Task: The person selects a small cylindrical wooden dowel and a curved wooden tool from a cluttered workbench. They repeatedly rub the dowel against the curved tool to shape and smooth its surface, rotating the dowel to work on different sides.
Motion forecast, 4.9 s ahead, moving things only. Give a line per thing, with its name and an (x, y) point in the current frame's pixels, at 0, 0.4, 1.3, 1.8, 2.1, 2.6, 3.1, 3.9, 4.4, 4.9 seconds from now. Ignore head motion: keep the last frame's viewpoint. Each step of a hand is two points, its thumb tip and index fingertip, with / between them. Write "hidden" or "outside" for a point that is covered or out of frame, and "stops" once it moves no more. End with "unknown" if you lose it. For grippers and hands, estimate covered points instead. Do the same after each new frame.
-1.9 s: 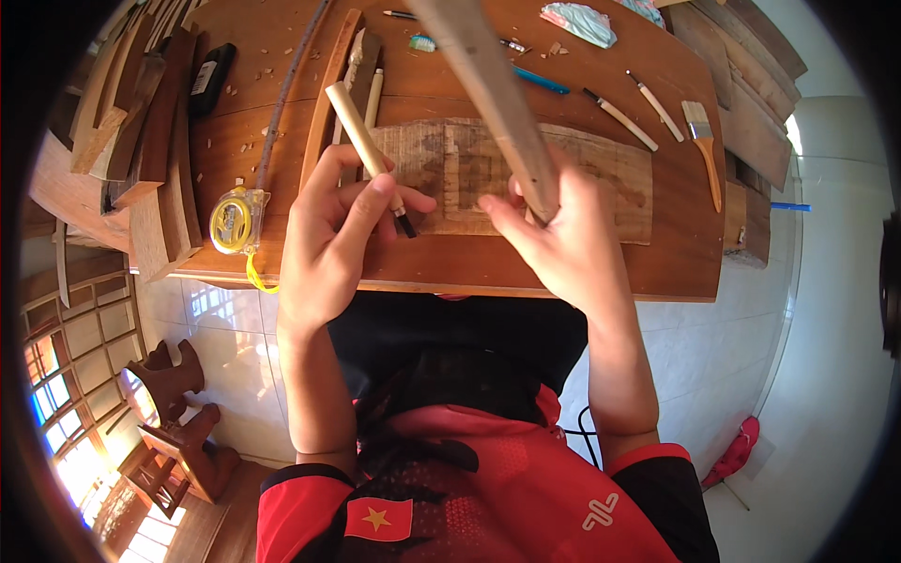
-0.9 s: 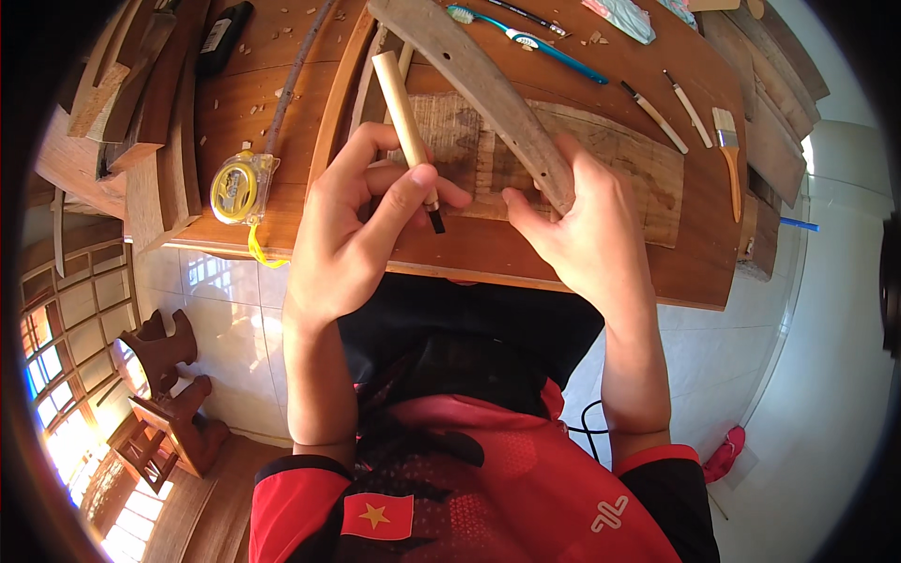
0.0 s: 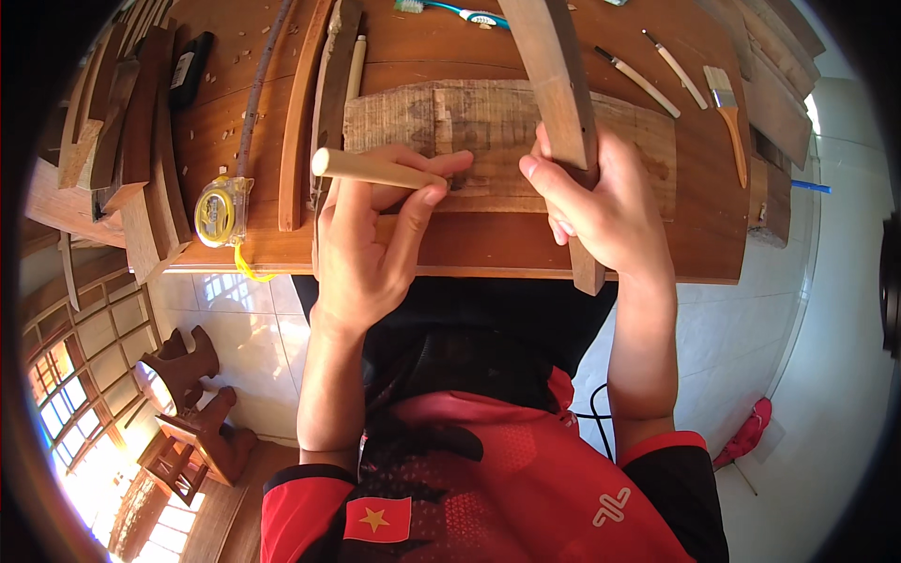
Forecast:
small carving chisel with pale cylindrical wooden handle: (391, 173) (415, 157) (434, 116) (409, 100) (407, 115) (390, 152) (383, 180) (402, 152) (424, 139) (434, 134)
left hand: (435, 184)/(420, 166) (433, 177)/(437, 158) (449, 160)/(437, 142) (431, 141)/(430, 120) (431, 156)/(432, 128) (414, 176)/(432, 158) (407, 190)/(429, 176) (429, 180)/(436, 162) (435, 173)/(443, 134) (443, 171)/(451, 141)

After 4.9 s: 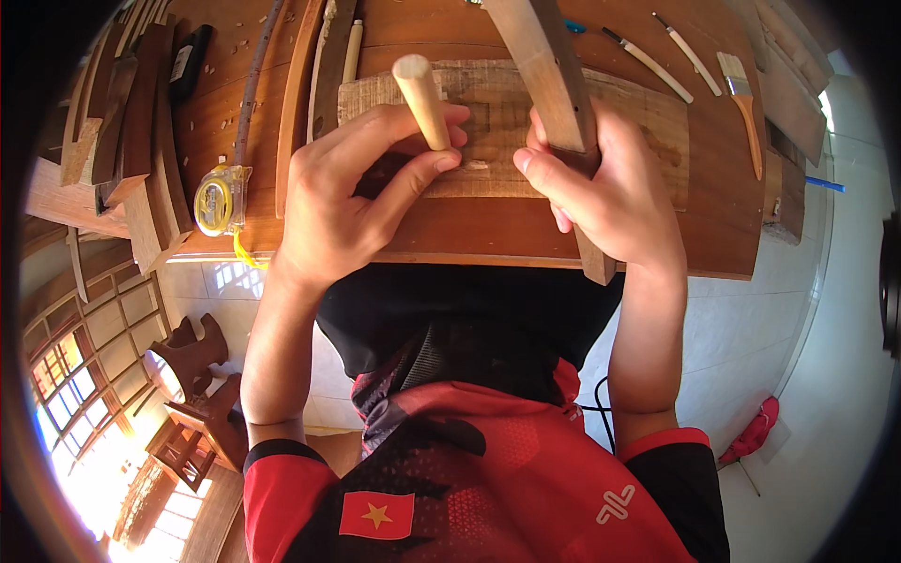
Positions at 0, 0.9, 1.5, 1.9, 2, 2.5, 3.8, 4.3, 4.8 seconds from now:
small carving chisel with pale cylindrical wooden handle: (429, 115) (428, 107) (443, 147) (433, 144) (429, 144) (420, 126) (456, 141) (469, 107) (438, 79)
curved dark wooden stick: (558, 87) (551, 84) (550, 86) (550, 87) (549, 87) (544, 86) (557, 76) (682, 63) (664, 75)
left hand: (440, 153)/(448, 122) (442, 148)/(451, 115) (453, 169)/(458, 155) (449, 168)/(452, 158) (450, 169)/(453, 159) (438, 166)/(443, 138) (461, 171)/(467, 144) (465, 155)/(468, 118) (449, 131)/(465, 91)
right hand: (519, 157)/(546, 153) (517, 161)/(533, 149) (518, 161)/(536, 152) (516, 161)/(546, 160) (516, 162)/(546, 161) (516, 161)/(538, 155) (541, 139)/(542, 108) (703, 157)/(699, 109) (687, 146)/(677, 130)

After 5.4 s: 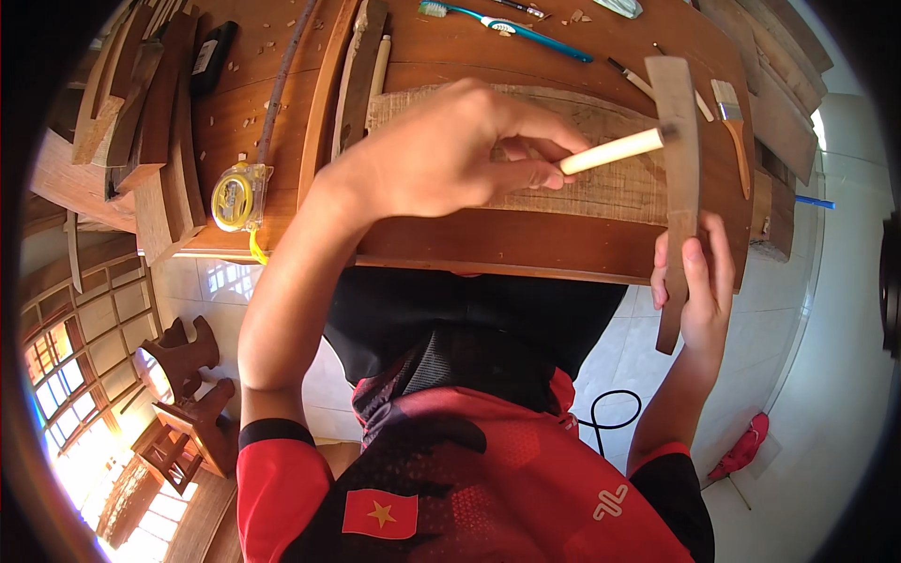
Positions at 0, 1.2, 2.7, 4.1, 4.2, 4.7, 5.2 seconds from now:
small carving chisel with pale cylindrical wooden handle: (597, 156) (589, 183) (577, 191) (577, 185) (582, 181) (580, 183) (575, 187)
curved dark wooden stick: (683, 197) (662, 290) (665, 291) (650, 287) (673, 285) (642, 285) (670, 282)
left hand: (541, 172)/(575, 147) (549, 183)/(556, 172) (542, 183)/(551, 170) (546, 183)/(554, 171) (545, 179)/(552, 168) (541, 178)/(545, 166) (538, 181)/(550, 172)
right hand: (691, 233)/(673, 215) (665, 317)/(644, 306) (669, 317)/(649, 310) (664, 311)/(646, 305) (663, 311)/(644, 305) (659, 310)/(637, 306) (662, 308)/(643, 301)

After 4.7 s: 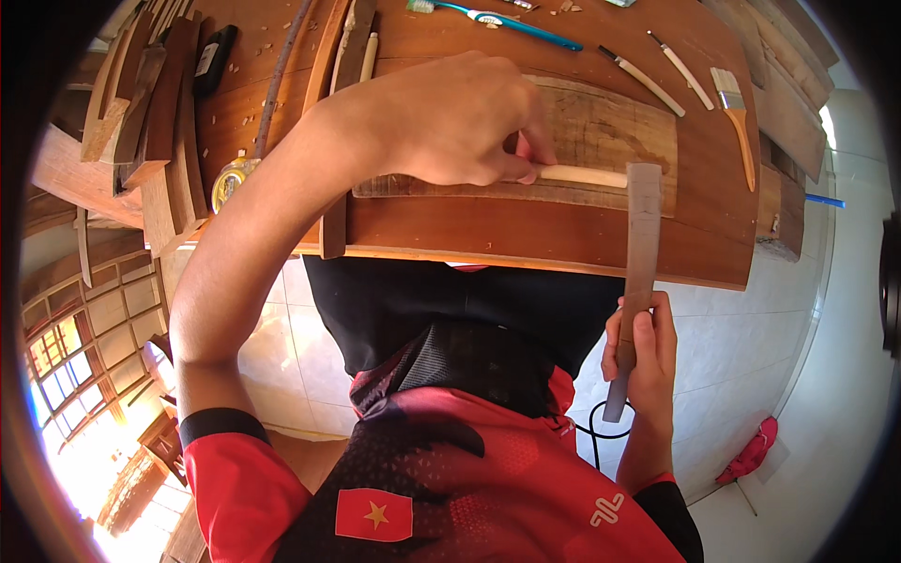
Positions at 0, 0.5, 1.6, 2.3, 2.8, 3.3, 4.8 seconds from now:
small carving chisel with pale cylindrical wooden handle: (567, 173) (563, 177) (557, 175) (585, 151) (581, 148) (576, 145) (537, 160)
curved dark wooden stick: (639, 281) (669, 279) (689, 178) (707, 96) (706, 81) (693, 79) (657, 81)
left hand: (526, 168)/(532, 156) (522, 171)/(537, 162) (515, 178)/(535, 161) (439, 185)/(432, 163) (462, 169)/(453, 170) (466, 194)/(460, 182) (441, 138)/(450, 125)
right hand: (656, 307)/(635, 304) (660, 306)/(641, 298) (626, 218)/(667, 193) (633, 159)/(664, 152) (626, 155)/(660, 135) (621, 152)/(652, 132) (580, 164)/(610, 134)

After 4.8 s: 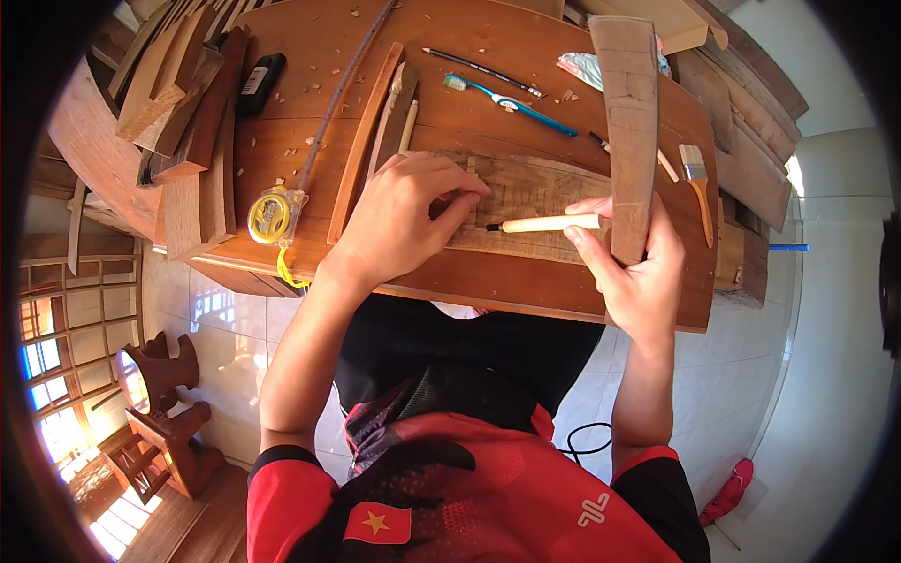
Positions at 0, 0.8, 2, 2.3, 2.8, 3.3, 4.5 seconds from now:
small carving chisel with pale cylindrical wooden handle: (543, 224) (542, 228) (511, 219) (459, 209) (423, 211) (421, 214) (448, 225)
curved dark wooden stick: (632, 169) (629, 171) (492, 138) (463, 124) (479, 178) (474, 174) (601, 181)
left hand: (469, 200)/(477, 191) (474, 202)/(481, 193) (486, 227)/(508, 203) (464, 225)/(468, 210) (442, 223)/(436, 208) (438, 220)/(428, 215) (459, 241)/(461, 234)
right hand: (574, 228)/(596, 207) (574, 235)/(594, 213) (527, 221)/(553, 197) (502, 204)/(530, 153) (489, 198)/(519, 177) (513, 197)/(535, 179) (595, 234)/(617, 205)

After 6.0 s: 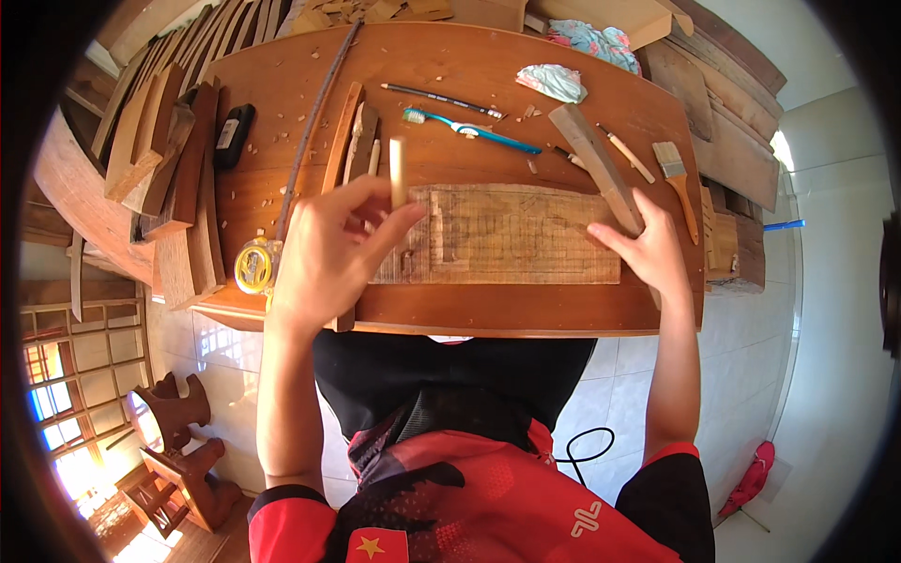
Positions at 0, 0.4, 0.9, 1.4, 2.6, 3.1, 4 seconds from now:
small carving chisel with pale cylindrical wooden handle: (398, 183) (346, 238) (413, 217) (513, 155) (466, 284) (462, 273) (486, 236)
curved dark wooden stick: (612, 186) (638, 236) (617, 306) (555, 332) (581, 169) (606, 188) (629, 198)
flat weathered wooden plank: (496, 235) (518, 249) (527, 266) (505, 265) (524, 245) (546, 257) (572, 257)
left hand: (410, 216)/(394, 215) (364, 241)/(366, 239) (429, 228)/(423, 230) (518, 181)/(502, 177) (469, 308)/(456, 293) (471, 293)/(463, 273) (491, 255)/(472, 254)
right hand: (591, 228)/(609, 197) (605, 278)/(631, 257) (569, 337)/(604, 328) (524, 373)/(539, 349) (559, 236)/(591, 156) (576, 250)/(609, 182) (592, 253)/(633, 192)

